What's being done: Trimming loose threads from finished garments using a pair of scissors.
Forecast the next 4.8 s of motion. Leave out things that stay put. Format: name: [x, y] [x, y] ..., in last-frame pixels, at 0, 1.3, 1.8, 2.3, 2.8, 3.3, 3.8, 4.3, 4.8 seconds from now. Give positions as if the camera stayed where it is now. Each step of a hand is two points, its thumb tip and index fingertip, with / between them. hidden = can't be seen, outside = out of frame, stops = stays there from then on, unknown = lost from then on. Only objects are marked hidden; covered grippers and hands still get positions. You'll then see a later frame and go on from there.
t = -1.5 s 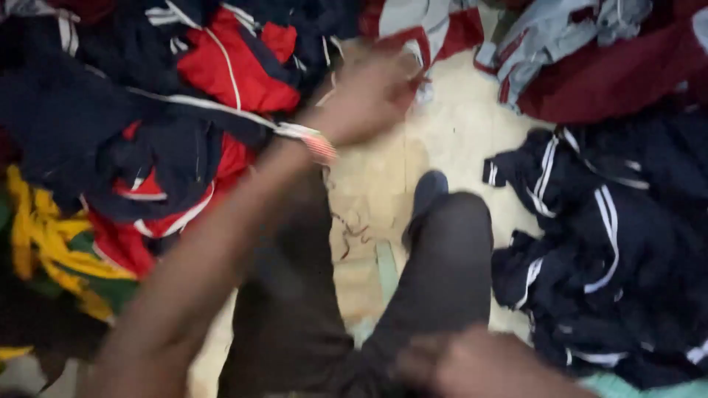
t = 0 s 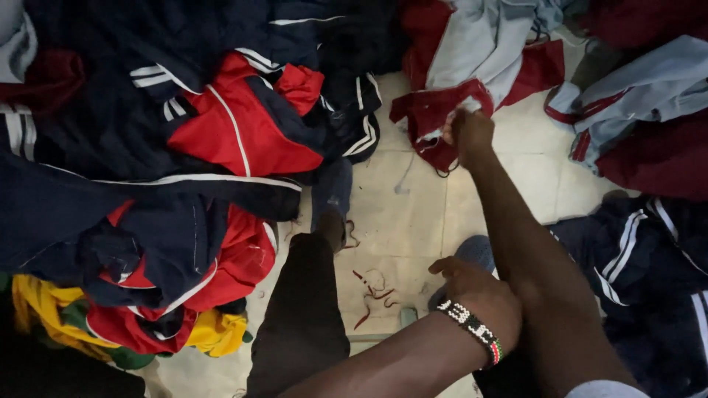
light grey and maroon garment: [470, 69] [461, 145] [574, 184] outside [541, 396] [504, 316] [512, 383] outside outside
grey and maroon garment with drawstring: hidden [451, 105] [451, 105] [451, 105] [511, 147] [509, 105] outside stops
left hand: [490, 321]/[477, 308] [511, 309]/[503, 319] [518, 327]/[513, 323] [560, 308]/[562, 224] outside/[576, 395] [528, 385]/[494, 361] [527, 259]/[485, 247] outside outside
right hand: [461, 110]/[457, 107] [488, 214]/[491, 225] unknown

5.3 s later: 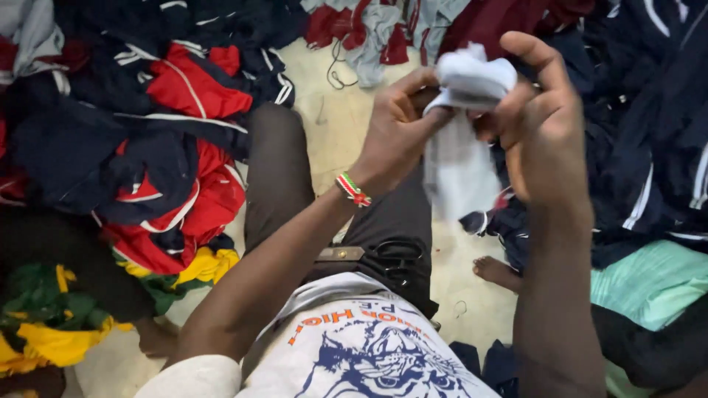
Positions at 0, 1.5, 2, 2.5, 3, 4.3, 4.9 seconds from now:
light grey and maroon garment: [467, 127] [450, 158] [372, 126] [330, 140] [325, 136] [303, 132] [306, 132]
large black-handled scissors: [354, 254] [354, 254] [354, 254] [354, 254] [354, 254] [327, 212] [318, 181]
left hand: [453, 116]/[458, 84] [376, 136]/[384, 136] [282, 79]/[281, 76] [242, 164]/[249, 143] [280, 171]/[277, 166] [260, 172]/[262, 174] [244, 172]/[247, 176]
right hand: [524, 80]/[513, 41] [555, 139]/[539, 135] [466, 168]/[467, 153] [339, 224]/[336, 214] [397, 270]/[383, 243] [353, 227]/[364, 248] [321, 227]/[347, 217]

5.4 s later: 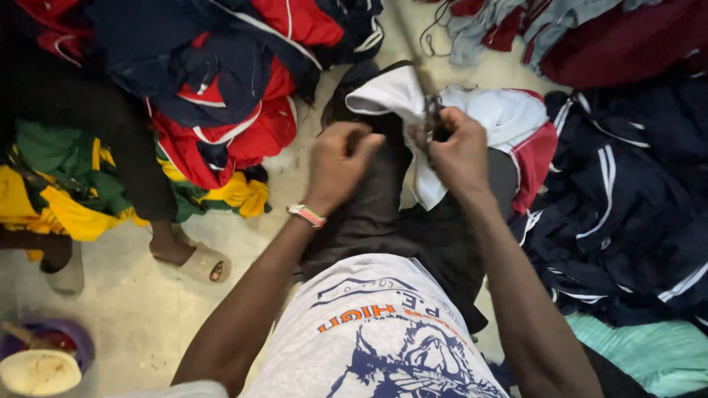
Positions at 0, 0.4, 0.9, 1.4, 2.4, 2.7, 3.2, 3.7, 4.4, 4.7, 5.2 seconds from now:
light grey and maroon garment: [470, 124] [558, 135] [638, 215] [437, 160] [418, 137] stops
large black-handled scissors: [426, 94] [638, 136] outside [496, 198] [412, 198] [413, 224] [402, 241] [397, 241] [399, 241] [422, 255] [400, 240]
left hand: [379, 138]/[368, 135] [554, 176]/[554, 160] [593, 149]/[623, 136] [370, 158]/[400, 98] [339, 142]/[342, 138] [334, 132]/[338, 130] [323, 137]/[324, 131] [335, 149]/[338, 147] [330, 149]/[333, 148] [319, 142]/[323, 140] [318, 145]/[322, 143]
right hand: [410, 134]/[428, 131] [575, 160]/[600, 170] outside [469, 254]/[477, 250] [432, 219]/[439, 252] [452, 246]/[434, 275] [449, 257]/[439, 290] [421, 277]/[422, 289] [427, 273]/[428, 291] [469, 302]/[455, 310] [426, 276]/[431, 289]

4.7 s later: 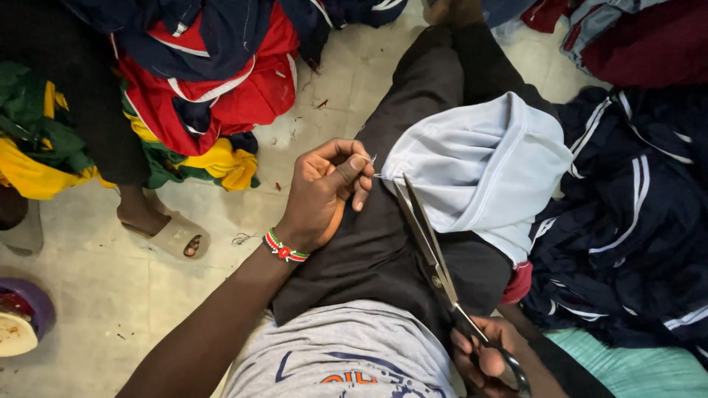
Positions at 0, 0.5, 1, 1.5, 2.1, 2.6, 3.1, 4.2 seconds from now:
light grey and maroon garment: [481, 171] [484, 176] [486, 177] [465, 188] [641, 171] [657, 207] [501, 158] [475, 135]
large black-handled scissors: [440, 282] [424, 269] [421, 265] [438, 61] hidden hidden [446, 178] [432, 251]
left hand: [361, 159]/[366, 156] [359, 162]/[364, 159] [357, 163]/[362, 157] [267, 120]/[257, 95] [526, 137]/[544, 120] [530, 76]/[531, 69] [390, 121]/[408, 106] [368, 160]/[380, 158]
right hand: [493, 356]/[468, 349] [455, 328]/[455, 337] [438, 324]/[453, 339] [446, 145]/[475, 118] outside [659, 356]/outside [421, 249]/[444, 249] [489, 305]/[471, 323]

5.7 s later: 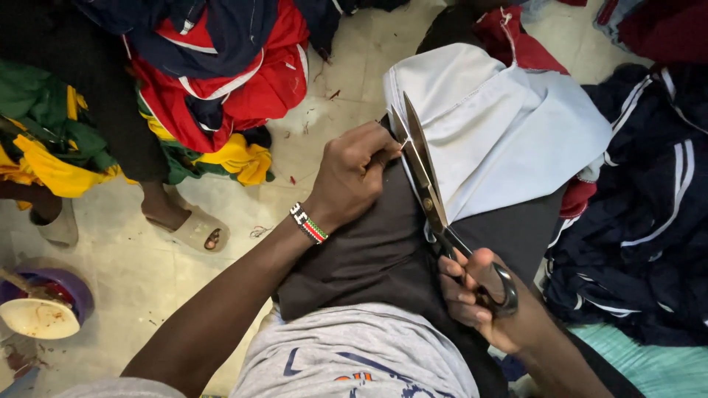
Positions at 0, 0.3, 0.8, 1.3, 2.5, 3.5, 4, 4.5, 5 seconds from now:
light grey and maroon garment: [498, 127] [493, 127] [494, 126] [494, 130] [509, 132] [564, 198] [526, 167] [516, 162] [517, 163]
large black-handled scissors: [434, 210] [431, 212] [448, 221] [437, 232] [465, 142] outside [584, 254] [586, 257] [558, 254]
left hand: [386, 154]/[387, 156] [387, 150]/[392, 148] [389, 127]/[394, 123] [379, 131]/[376, 131] [417, 179]/[432, 153] [568, 208]/[594, 200] [464, 101]/[460, 99] [508, 250]/[497, 264] [522, 238]/[507, 195]
right hand: [474, 263]/[462, 276] [459, 262]/[450, 282] [487, 275]/[468, 296] [480, 280]/[468, 299] [447, 210]/[478, 208] [637, 252]/[655, 256] [525, 298]/[551, 302] [515, 301]/[536, 305] [500, 292]/[523, 305]

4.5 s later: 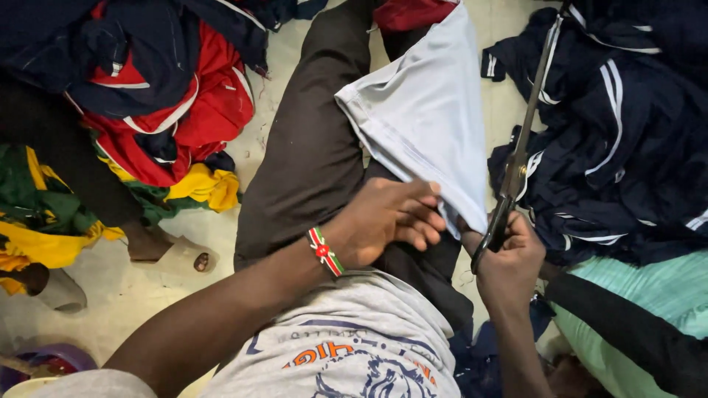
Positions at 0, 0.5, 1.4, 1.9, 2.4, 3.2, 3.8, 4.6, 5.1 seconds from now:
light grey and maroon garment: [426, 105] [420, 104] [412, 110] [416, 112] [421, 117] [425, 117] [424, 110] [427, 112] [428, 105]
large black-handled scissors: [515, 171] [488, 176] [468, 210] [466, 209] [466, 208] [463, 206] [461, 210] [456, 202] [463, 207]
left hand: [431, 183]/[432, 202] [441, 169]/[424, 136] [418, 184]/[412, 156] [420, 191]/[408, 159] [423, 190]/[413, 156] [413, 180]/[405, 146] [403, 185]/[403, 146] [419, 192]/[413, 157] [407, 167]/[403, 132]
right hand: [467, 234]/[487, 232] [449, 229]/[473, 234] [455, 288]/[499, 263] [450, 280]/[491, 264] [453, 270]/[493, 267] [448, 274]/[488, 257] [443, 281]/[492, 259] [440, 271]/[486, 260] [445, 269]/[493, 266]

